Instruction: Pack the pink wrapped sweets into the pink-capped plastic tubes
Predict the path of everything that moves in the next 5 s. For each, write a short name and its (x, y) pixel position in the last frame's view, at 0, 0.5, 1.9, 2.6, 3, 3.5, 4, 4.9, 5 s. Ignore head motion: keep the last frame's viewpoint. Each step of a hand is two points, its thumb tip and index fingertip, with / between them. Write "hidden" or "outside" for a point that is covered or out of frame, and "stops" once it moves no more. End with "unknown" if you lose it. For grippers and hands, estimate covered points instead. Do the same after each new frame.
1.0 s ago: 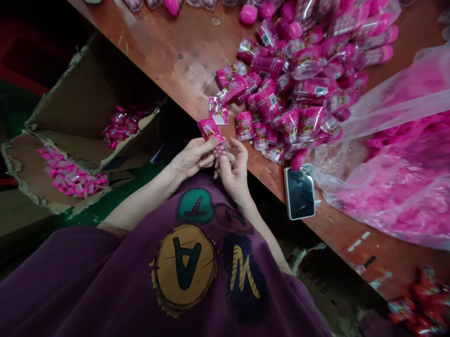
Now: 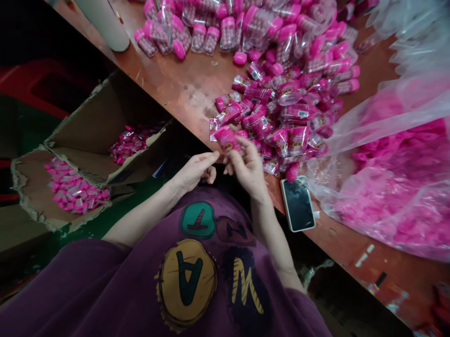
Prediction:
pink printed wrapper sleeve: (215, 129) (215, 129) (217, 148) (222, 135) (197, 110) (183, 113) (172, 111) (194, 124) (200, 127)
pink-capped clear tube of sweets: hidden hidden hidden hidden hidden hidden (199, 90) (223, 148) (226, 149)
left hand: (221, 152)/(220, 166) (214, 147)/(211, 154) (220, 144)/(215, 153) (225, 138)/(221, 151) (198, 114)/(196, 123) (185, 116)/(184, 128) (175, 114)/(174, 126) (194, 121)/(191, 133) (201, 125)/(197, 137)
right hand: (233, 147)/(234, 135) (224, 141)/(221, 137) (233, 154)/(229, 144) (231, 141)/(227, 150) (229, 90)/(225, 104) (231, 62)/(232, 65) (205, 77)/(205, 76) (227, 140)/(218, 139) (225, 147)/(226, 138)

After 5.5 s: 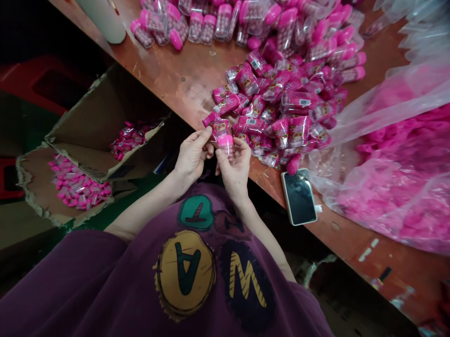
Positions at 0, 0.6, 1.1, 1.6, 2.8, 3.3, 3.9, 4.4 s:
pink printed wrapper sleeve: (214, 125) (208, 130) (206, 130) (204, 131) (201, 134) (207, 140) (204, 140) (206, 147)
pink-capped clear tube of sweets: (226, 147) (219, 150) (218, 149) (215, 150) (212, 152) (214, 156) (212, 154) (209, 154)
left hand: (216, 124)/(212, 137) (222, 135)/(216, 149) (218, 136)/(212, 151) (218, 134)/(211, 147) (215, 139)/(210, 150) (218, 148)/(215, 158) (213, 143)/(211, 159) (216, 150)/(211, 165)
right hand: (219, 148)/(232, 138) (219, 154)/(223, 139) (223, 154)/(224, 144) (218, 155)/(224, 145) (214, 158)/(220, 148) (219, 156)/(224, 149) (217, 156)/(221, 149) (216, 154)/(219, 148)

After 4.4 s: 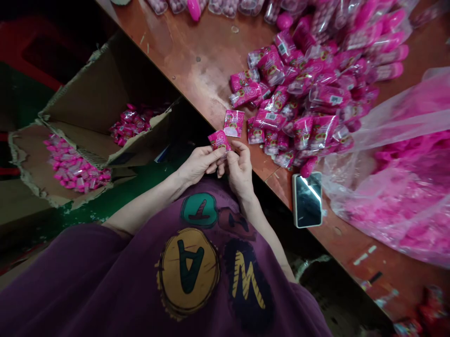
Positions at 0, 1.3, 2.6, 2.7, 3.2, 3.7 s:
pink printed wrapper sleeve: (233, 123) (231, 126) (214, 71) (199, 76) (192, 106) (164, 106)
left hand: (230, 146)/(222, 161) (224, 129)/(222, 140) (220, 74)/(218, 90) (205, 77)/(203, 88) (197, 106)/(195, 114) (168, 104)/(169, 115)
right hand: (230, 149)/(231, 143) (230, 140)/(228, 138) (224, 83)/(224, 78) (212, 73)/(211, 72) (242, 8)/outside (211, 42)/(222, 33)

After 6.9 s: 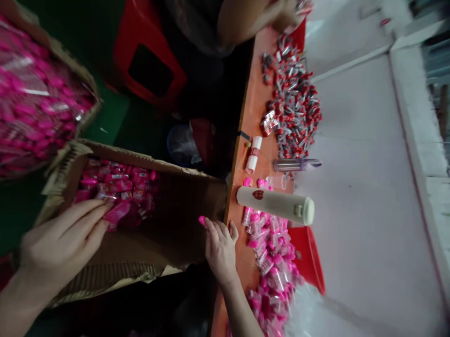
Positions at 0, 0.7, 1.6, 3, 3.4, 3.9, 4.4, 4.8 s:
pink printed wrapper sleeve: (116, 213) (143, 235) outside outside outside outside outside outside
pink-capped clear tube of sweets: (205, 224) (224, 270) outside outside outside outside outside outside
left hand: (105, 218)/(118, 207) (146, 247)/(140, 240) outside outside outside outside outside outside
right hand: (209, 230)/(203, 217) (224, 278)/(227, 259) outside outside outside outside outside outside

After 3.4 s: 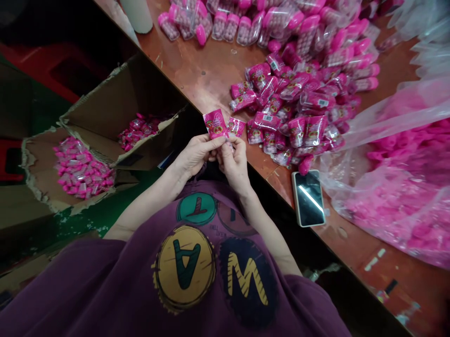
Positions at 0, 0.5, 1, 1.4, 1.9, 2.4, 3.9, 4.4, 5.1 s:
pink printed wrapper sleeve: (215, 124) (217, 127) (216, 136) (220, 132) hidden hidden hidden hidden hidden
pink printed wrapper sleeve: (236, 126) (236, 126) (236, 126) (236, 126) (235, 129) (237, 134) (184, 92) (207, 115) (226, 134)
pink-capped clear tube of sweets: hidden hidden hidden hidden hidden hidden (212, 51) (230, 132) (244, 153)
left hand: (229, 137)/(223, 144) (226, 135)/(223, 147) (224, 137)/(218, 151) (226, 142)/(223, 153) (228, 128)/(223, 142) (232, 131)/(225, 142) (187, 89)/(184, 108) (207, 103)/(204, 116) (227, 122)/(224, 132)
right hand: (224, 141)/(226, 140) (228, 137)/(225, 132) (217, 152)/(220, 136) (225, 136)/(222, 124) (229, 144)/(228, 133) (234, 147)/(230, 148) (208, 54)/(211, 55) (234, 120)/(224, 126) (254, 147)/(241, 142)

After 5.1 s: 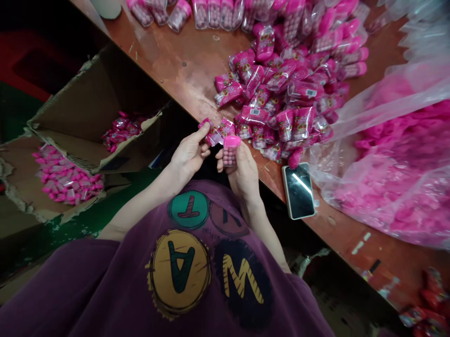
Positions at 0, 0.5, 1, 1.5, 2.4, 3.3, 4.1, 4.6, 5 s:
pink printed wrapper sleeve: (210, 132) (211, 135) (215, 132) (217, 129) (289, 76) hidden hidden hidden hidden
pink-capped clear tube of sweets: (231, 151) (226, 152) (222, 151) (223, 149) (288, 81) hidden hidden hidden hidden
pink printed wrapper sleeve: (227, 128) (227, 128) (227, 128) (227, 128) (227, 128) (223, 126) (203, 104) (193, 94) (219, 121)
pink-capped clear tube of sweets: hidden hidden hidden hidden hidden hidden outside (239, 66) (237, 125)
left hand: (211, 118)/(209, 129) (215, 118)/(211, 138) (226, 133)/(219, 150) (227, 134)/(221, 152) (216, 127)/(211, 144) (215, 122)/(210, 144) (203, 97)/(201, 113) (192, 93)/(190, 106) (219, 114)/(216, 128)
right hand: (240, 144)/(227, 139) (228, 148)/(231, 136) (221, 153)/(228, 135) (225, 151)/(231, 136) (281, 103)/(312, 72) (241, 146)/(234, 140) (245, 23)/(238, 21) unknown

